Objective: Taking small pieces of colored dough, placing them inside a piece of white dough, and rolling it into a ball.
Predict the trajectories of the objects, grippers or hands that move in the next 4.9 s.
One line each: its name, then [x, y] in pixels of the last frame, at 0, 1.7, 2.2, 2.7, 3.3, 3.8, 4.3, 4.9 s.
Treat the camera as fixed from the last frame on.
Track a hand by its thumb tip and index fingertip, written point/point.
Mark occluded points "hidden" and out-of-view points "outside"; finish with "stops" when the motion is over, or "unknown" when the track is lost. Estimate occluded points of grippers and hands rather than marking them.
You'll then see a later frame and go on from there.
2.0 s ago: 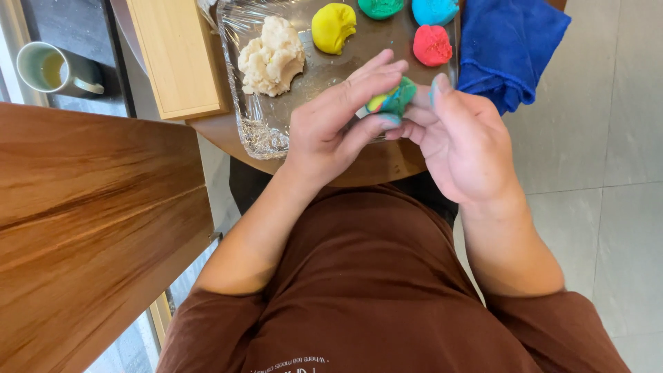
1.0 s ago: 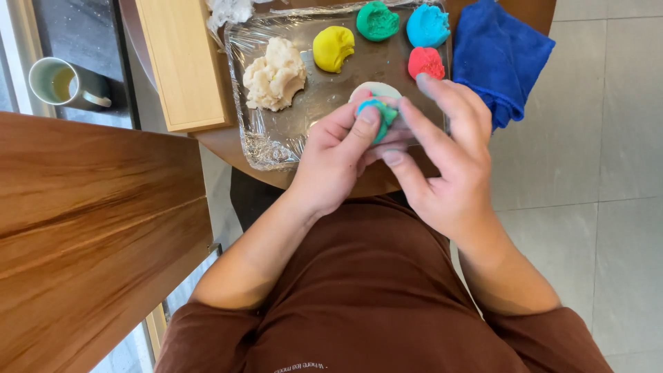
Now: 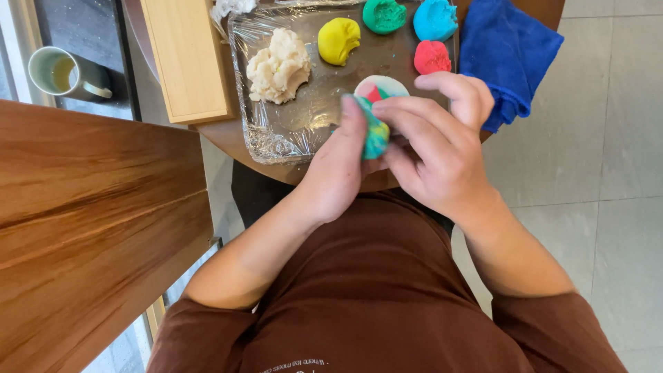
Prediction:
green marbled dough ball: [373, 132] hidden hidden [337, 161] [341, 157] [345, 152] [330, 151] [315, 151]
left hand: [348, 99]/[392, 112] [332, 108]/[363, 70] [334, 100]/[389, 69] [305, 81]/[369, 63] [301, 145]/[324, 96] [310, 62]/[372, 36] [227, 78]/[291, 20] [287, 79]/[336, 60]
right hand: [383, 125]/[382, 110] [287, 169]/[280, 40] [254, 225]/[233, 164] [390, 141]/[363, 60] [260, 247]/[219, 149] [317, 192]/[280, 86] [262, 188]/[237, 98] [385, 163]/[351, 78]

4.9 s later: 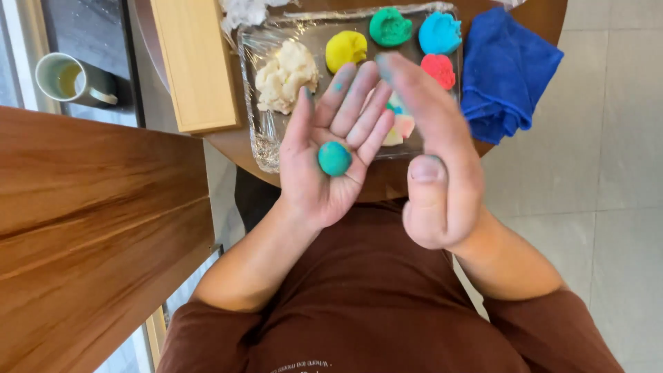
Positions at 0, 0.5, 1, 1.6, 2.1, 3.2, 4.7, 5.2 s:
green marbled dough ball: [334, 159] [431, 132] [457, 145] [459, 149] [466, 155] [409, 153] [400, 149] [397, 161]
flat white dough wrapper with colored spots: [395, 120] [395, 120] [395, 120] [423, 121] [426, 125] [418, 130] [405, 142] [411, 151]
left hand: [309, 89]/[356, 71] [381, 117]/[401, 93] [398, 119]/[409, 71] [405, 132]/[397, 109] [397, 114]/[406, 104] [412, 168]/[407, 121] [396, 155]/[410, 122] [389, 168]/[406, 127]
right hand: [410, 172]/[380, 92] [436, 143]/[429, 107] [462, 160]/[456, 121] [449, 169]/[455, 130] [454, 173]/[472, 137] [431, 171]/[435, 109] [406, 154]/[405, 116] [403, 164]/[397, 137]

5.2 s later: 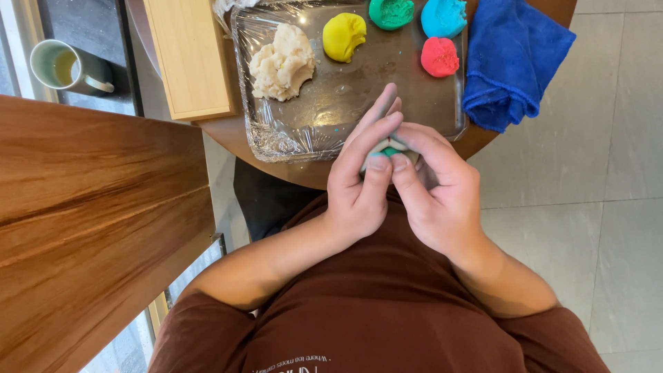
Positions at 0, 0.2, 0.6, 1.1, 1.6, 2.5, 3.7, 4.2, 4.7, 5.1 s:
green marbled dough ball: [390, 153] [391, 156] [385, 143] [382, 136] [381, 130] [400, 122] hidden [414, 150] [421, 164] [398, 145]
flat white dough wrapper with colored spots: [391, 147] [393, 145] [396, 140] [398, 130] [392, 121] [403, 112] [405, 188] [415, 136] [421, 146] [408, 138]
left hand: [380, 161]/[399, 118] [376, 160]/[398, 107] [368, 99]/[402, 83] [367, 102]/[389, 114] [349, 98]/[401, 78] [355, 100]/[411, 64] [372, 192]/[427, 157] [393, 154]/[412, 107] [359, 134]/[408, 150] [385, 92]/[421, 92]
right hand: [397, 156]/[391, 128] [403, 153]/[394, 126] [391, 144]/[390, 118] [390, 141]/[408, 101] [397, 133]/[407, 100] [413, 139]/[429, 102] [409, 199]/[415, 198] [424, 164]/[453, 125] [434, 161]/[470, 107] [412, 142]/[415, 113]

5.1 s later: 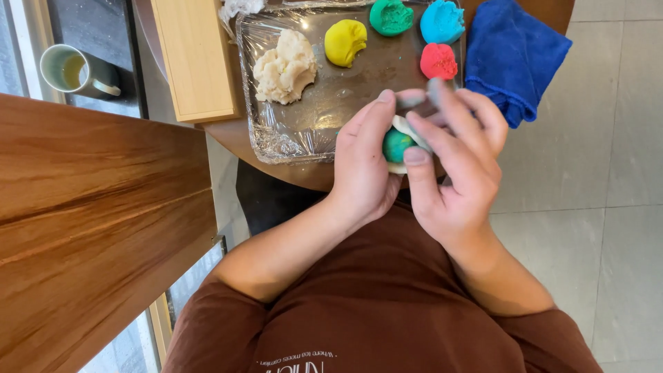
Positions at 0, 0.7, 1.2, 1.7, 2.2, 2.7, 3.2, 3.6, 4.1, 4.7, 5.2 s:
green marbled dough ball: [398, 146] [412, 138] [404, 133] [396, 128] [390, 140] [414, 136] [393, 127] [394, 143] [398, 148] [409, 126] [408, 131]
flat white dough wrapper with colored spots: [407, 140] [414, 131] [409, 133] [406, 121] [393, 129] [413, 125] [392, 116] [400, 132] [404, 138] [408, 115] [409, 119]
left hand: [386, 95]/[420, 95] [386, 92]/[421, 71] [390, 90]/[404, 112] [376, 87]/[412, 61] [383, 76]/[436, 82] [386, 78]/[443, 81] [374, 78]/[398, 94] [386, 90]/[414, 104] [404, 97]/[417, 115] [389, 88]/[417, 63] [382, 83]/[426, 73]
right hand: [411, 143]/[414, 115] [405, 138]/[429, 97] [405, 127]/[401, 107] [406, 126]/[408, 100] [403, 131]/[391, 101] [412, 129]/[416, 95] [396, 123]/[396, 92] [418, 130]/[418, 122] [416, 130]/[413, 132] [412, 123]/[425, 92] [408, 123]/[409, 93]

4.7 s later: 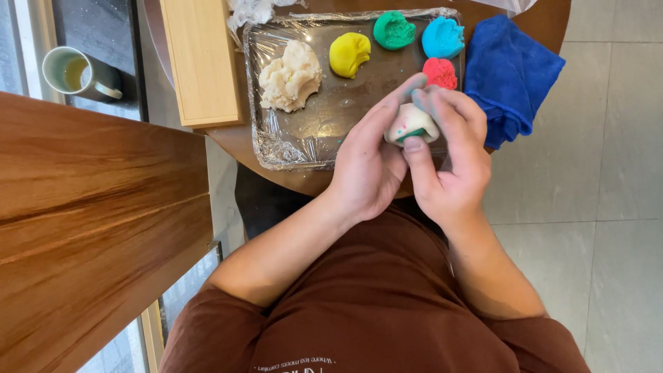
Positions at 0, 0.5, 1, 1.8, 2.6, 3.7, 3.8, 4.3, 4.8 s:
green marbled dough ball: [412, 135] [410, 140] [396, 148] hidden [400, 148] hidden hidden hidden hidden
flat white dough wrapper with colored spots: [411, 124] [412, 128] [400, 134] [418, 173] [403, 133] [413, 150] [410, 151] [411, 134] [412, 129]
left hand: [393, 98]/[421, 74] [387, 92]/[428, 84] [382, 84]/[413, 109] [385, 176]/[456, 117] [369, 86]/[417, 79] [361, 161]/[435, 100] [361, 162]/[428, 95] [391, 96]/[426, 109] [398, 90]/[432, 93]
right hand: [415, 133]/[429, 102] [411, 132]/[413, 103] [397, 152]/[423, 100] [435, 184]/[458, 180] [408, 146]/[422, 115] [424, 189]/[480, 142] [424, 186]/[481, 141] [407, 159]/[422, 135] [414, 136]/[407, 128]

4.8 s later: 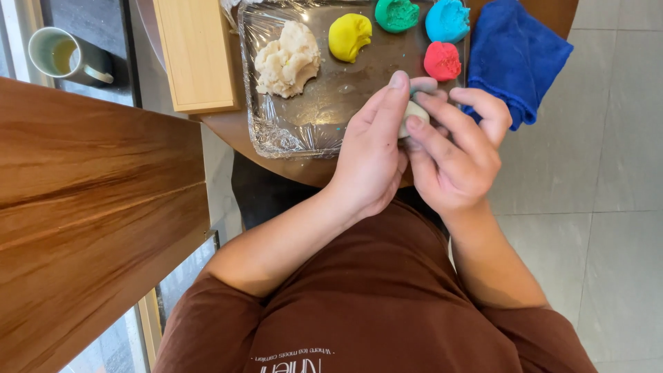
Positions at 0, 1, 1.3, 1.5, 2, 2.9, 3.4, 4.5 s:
green marbled dough ball: hidden [397, 135] [406, 129] [408, 120] [397, 139] [399, 135] [384, 127] [396, 136]
flat white dough wrapper with colored spots: [412, 120] [399, 139] [404, 128] [402, 120] [397, 142] [401, 133] [386, 124] [394, 132]
left hand: [398, 79]/[433, 83] [388, 80]/[408, 110] [379, 82]/[423, 86] [375, 83]/[409, 64] [376, 77]/[415, 107] [377, 76]/[426, 95] [369, 75]/[394, 93] [364, 84]/[404, 78]
right hand: [415, 128]/[408, 120] [389, 139]/[394, 112] [391, 139]/[401, 97] [388, 147]/[411, 89] [381, 146]/[385, 114] [389, 155]/[399, 100] [408, 142]/[408, 110] [379, 150]/[382, 100]

